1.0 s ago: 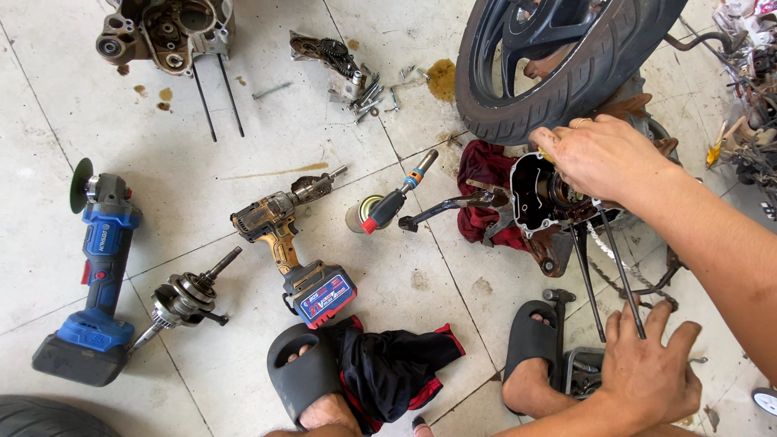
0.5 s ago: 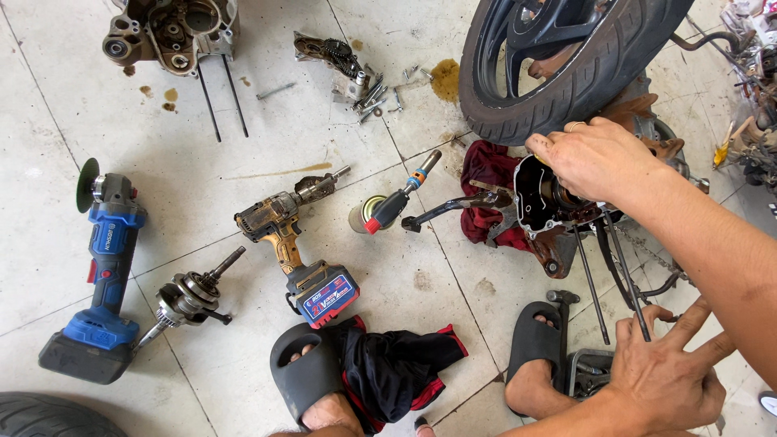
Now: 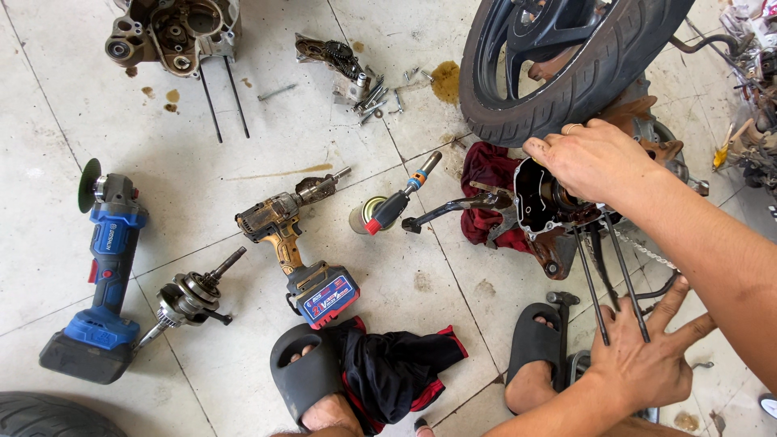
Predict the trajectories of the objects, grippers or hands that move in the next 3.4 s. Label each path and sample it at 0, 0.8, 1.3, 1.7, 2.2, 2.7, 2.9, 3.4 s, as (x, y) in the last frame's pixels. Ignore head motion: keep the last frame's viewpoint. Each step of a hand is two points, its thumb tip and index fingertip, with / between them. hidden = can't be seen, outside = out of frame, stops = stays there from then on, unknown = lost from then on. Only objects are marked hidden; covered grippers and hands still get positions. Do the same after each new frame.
scooter engine with rear wheel: (585, 136) (587, 135) (588, 129) (593, 101) (597, 111) (600, 111) (600, 111) (611, 115)
yellow-handled screwdriver: hidden (544, 157) (529, 163) (500, 160) (528, 167) (556, 174) (554, 172) (552, 165)
metal timing chain: (643, 250) (642, 256) (604, 263) hidden hidden hidden hidden hidden
left hand: (690, 363)/(744, 298) (675, 358)/(728, 294) (626, 352)/(657, 301) (581, 314)/(595, 291) (522, 187)/(517, 162) (546, 181)/(544, 158) (542, 178)/(542, 156) (537, 173)/(538, 154)
right hand: (564, 171)/(549, 162) (563, 169)/(556, 158) (559, 176)/(509, 151) (541, 168)/(497, 148) (520, 179)/(517, 174) (748, 223)/(749, 194) (681, 252)/(679, 237) (672, 251)/(672, 236)

